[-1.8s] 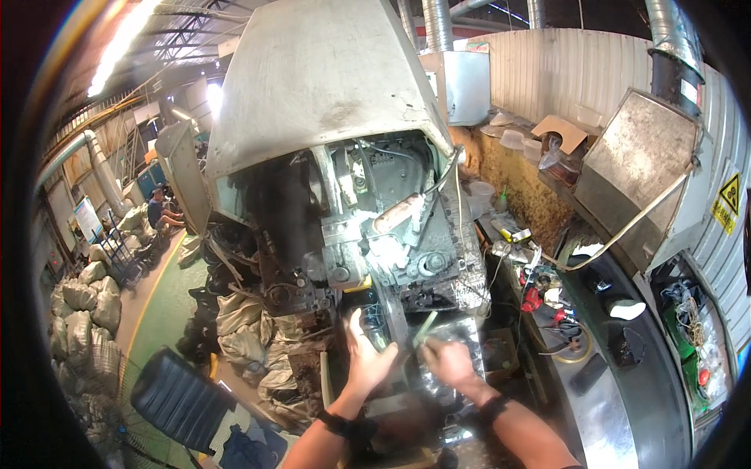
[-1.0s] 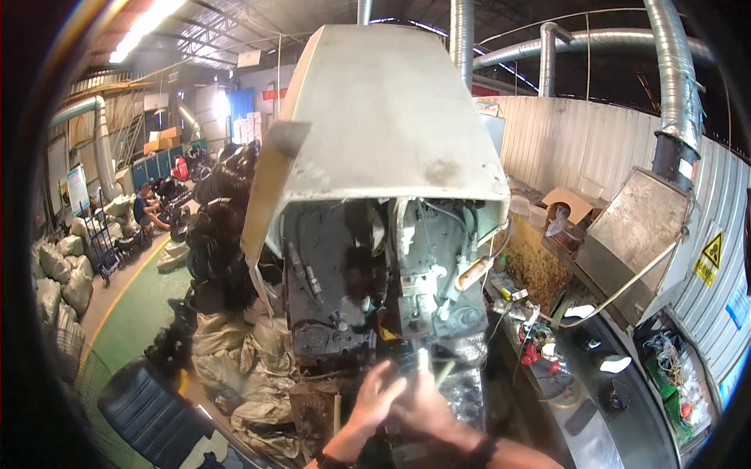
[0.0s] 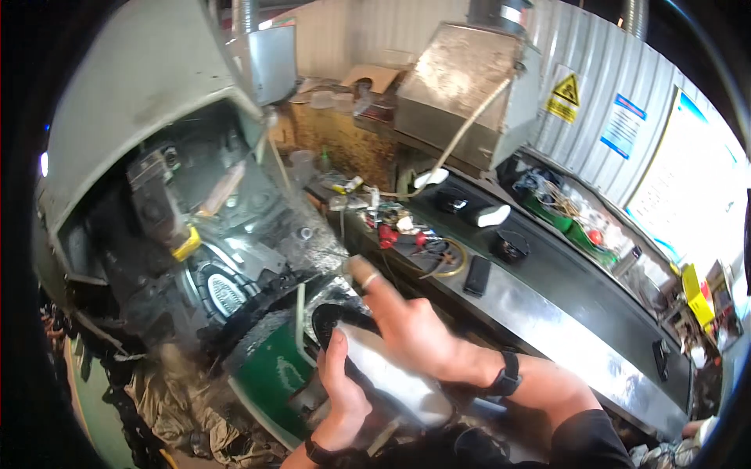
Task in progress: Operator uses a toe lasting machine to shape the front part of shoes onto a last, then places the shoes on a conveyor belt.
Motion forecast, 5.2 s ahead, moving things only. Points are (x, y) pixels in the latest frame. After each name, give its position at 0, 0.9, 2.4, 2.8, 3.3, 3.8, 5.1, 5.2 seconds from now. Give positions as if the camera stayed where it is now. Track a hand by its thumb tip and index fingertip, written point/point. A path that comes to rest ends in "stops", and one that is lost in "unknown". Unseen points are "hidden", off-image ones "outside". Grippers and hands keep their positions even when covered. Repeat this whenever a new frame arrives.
black shoe on a last: (381, 366) (580, 330) (647, 344) (647, 344) (647, 344) (647, 344) hidden hidden
black leather shoe upper: (510, 246) (510, 246) (584, 350) (584, 346) (581, 318) (535, 312) (462, 315) (428, 329)
green shoe last with white insole: (493, 216) (493, 216) (500, 222) (531, 246) (544, 292) hidden hidden hidden
left hand: (327, 334)/(353, 327) (514, 316)/(512, 314) (483, 242)/(480, 221) (503, 259)/(518, 251) (539, 331)/(541, 330) (529, 290)/(523, 289) (441, 281)/(425, 282) (388, 282)/(374, 285)
right hand: (363, 315)/(365, 269) (611, 323)/(617, 324) (583, 392)/(582, 392) (586, 387)/(578, 381) (578, 345)/(581, 341) (523, 346)/(538, 338) (476, 313)/(466, 304) (443, 318)/(437, 302)

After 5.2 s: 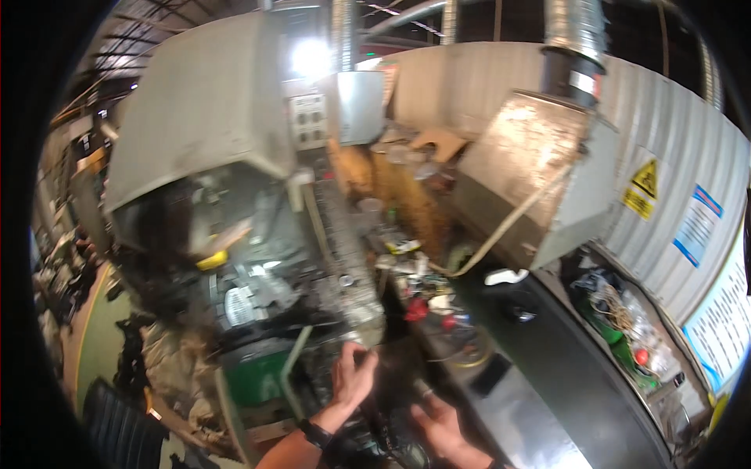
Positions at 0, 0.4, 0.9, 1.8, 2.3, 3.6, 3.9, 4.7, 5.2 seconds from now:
black leather shoe upper: (393, 410) (242, 357) (248, 321) (258, 328) (259, 335) (243, 320) (246, 330) stops
green shoe last with white insole: hidden (276, 411) (264, 359) (278, 376) (279, 378) hidden hidden hidden hidden
left hand: (374, 354)/(363, 352) (215, 331)/(224, 324) (231, 339)/(240, 341) (240, 346)/(251, 350) (237, 346)/(248, 341) (275, 348)/(230, 327) (270, 351)/(228, 328) stops
right hand: (413, 407)/(419, 389) (271, 369)/(274, 356) (265, 326)/(270, 323) (279, 334)/(288, 327) (277, 334)/(281, 334) (305, 365)/(308, 356) stops

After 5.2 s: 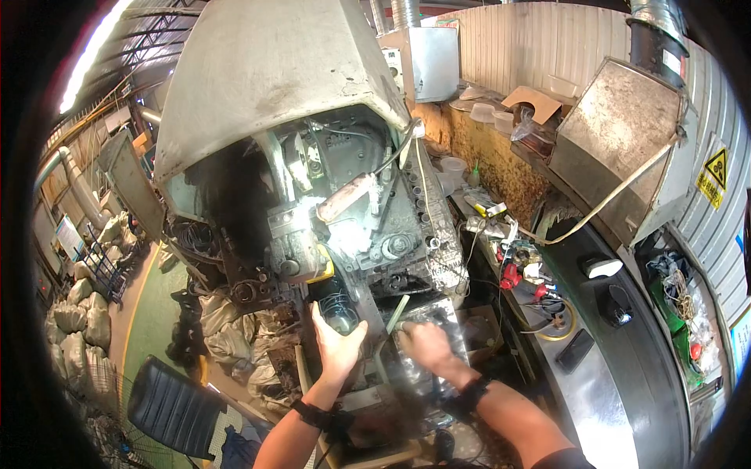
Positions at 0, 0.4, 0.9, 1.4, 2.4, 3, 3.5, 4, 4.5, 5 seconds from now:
black leather shoe upper: (334, 307) (335, 307) (335, 306) (335, 306) (331, 346) (513, 411) (645, 449) (668, 461) stops
green shoe last with white insole: hidden hidden hidden hidden (346, 352) (498, 412) hidden hidden hidden hidden
black leather shoe upper: (616, 305) (616, 305) (616, 305) (616, 305) (616, 305) (616, 305) (616, 305) (627, 327) (627, 409) (615, 446)
green shoe last with white insole: (604, 269) (604, 269) (604, 269) (604, 269) (604, 269) (604, 269) (604, 269) (604, 269) (611, 291) (620, 318)
right hand: (402, 333)/(402, 330) (403, 331)/(403, 328) (404, 331)/(403, 329) (406, 328)/(407, 326) (402, 355)/(401, 325) (547, 418)/(523, 415) (650, 455)/(646, 460) (626, 347)/(627, 363) (629, 430)/(630, 424) outside

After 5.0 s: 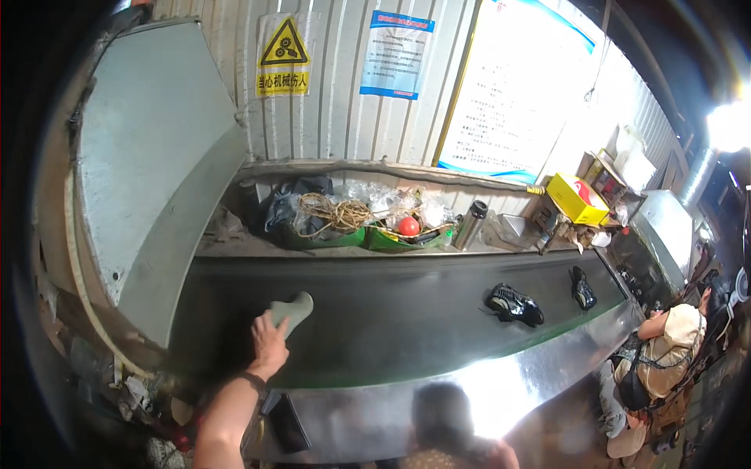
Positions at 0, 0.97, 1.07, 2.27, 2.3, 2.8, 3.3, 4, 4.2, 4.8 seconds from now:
black leather shoe upper: (444, 420) (388, 419) (391, 421) outside outside hidden hidden hidden hidden hidden
green shoe last with white insole: (289, 314) (395, 440) (409, 452) outside outside hidden hidden hidden hidden hidden
left hand: (283, 348)/(284, 321) (362, 383)/(358, 389) (359, 380)/(353, 382) outside outside unknown
right hand: (486, 412)/(476, 406) outside/(404, 455) (399, 465)/(415, 436) outside outside unknown

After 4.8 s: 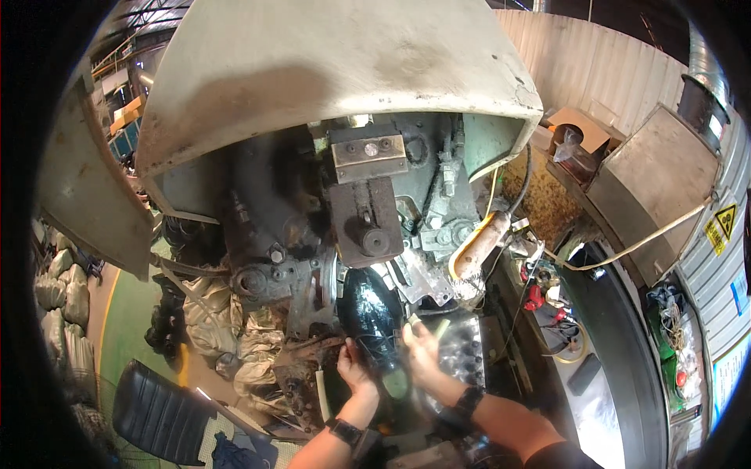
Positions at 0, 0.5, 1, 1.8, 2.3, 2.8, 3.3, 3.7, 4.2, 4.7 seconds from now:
black leather shoe upper: (374, 322) (375, 325) (372, 327) (401, 359) (405, 359) (403, 357) (406, 358) (404, 358) (405, 359) (387, 364)
left hand: (345, 340)/(360, 342) (350, 341)/(364, 339) (348, 338)/(355, 331) (405, 359)/(350, 334) (401, 360)/(348, 335) (397, 359)/(348, 334) (399, 360)/(349, 334) (399, 360)/(348, 334) (403, 361)/(348, 335) (404, 354)/(358, 332)
right hand: (404, 326)/(406, 316) (408, 329)/(404, 326) (436, 359)/(436, 339) (440, 358)/(436, 347) (441, 359)/(437, 348) (440, 357)/(437, 347) (441, 357)/(437, 348) (442, 358)/(438, 348) (443, 357)/(440, 350) (424, 370)/(440, 327)

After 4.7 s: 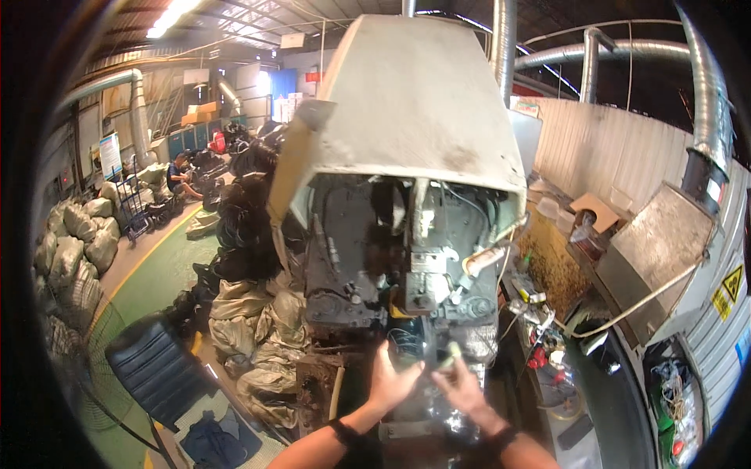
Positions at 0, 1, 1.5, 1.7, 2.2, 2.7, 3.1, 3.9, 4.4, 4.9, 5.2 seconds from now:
black leather shoe upper: (407, 346) (497, 434) outside outside hidden hidden hidden hidden hidden hidden hidden
green shoe last with white insole: hidden (485, 451) outside outside hidden hidden hidden hidden hidden hidden hidden
black leather shoe upper: (609, 362) (609, 362) (609, 362) (609, 362) (609, 362) (609, 362) (599, 389) (572, 444) outside outside outside
green shoe last with white insole: (594, 344) (594, 344) (594, 344) (594, 344) (594, 344) (594, 344) (594, 344) (595, 367) (617, 434) hidden hidden
left hand: (417, 364)/(385, 340) (462, 417)/(488, 390) (538, 453)/(539, 447) (523, 466)/(526, 458) (547, 462)/(546, 456) (592, 392)/(594, 382) (609, 396)/(609, 394) (580, 377)/(589, 358) (596, 456)/(607, 457) (610, 456)/(602, 468) (599, 455)/(592, 454)
right hand: (430, 380)/(451, 350) (532, 457)/(498, 453) outside unknown

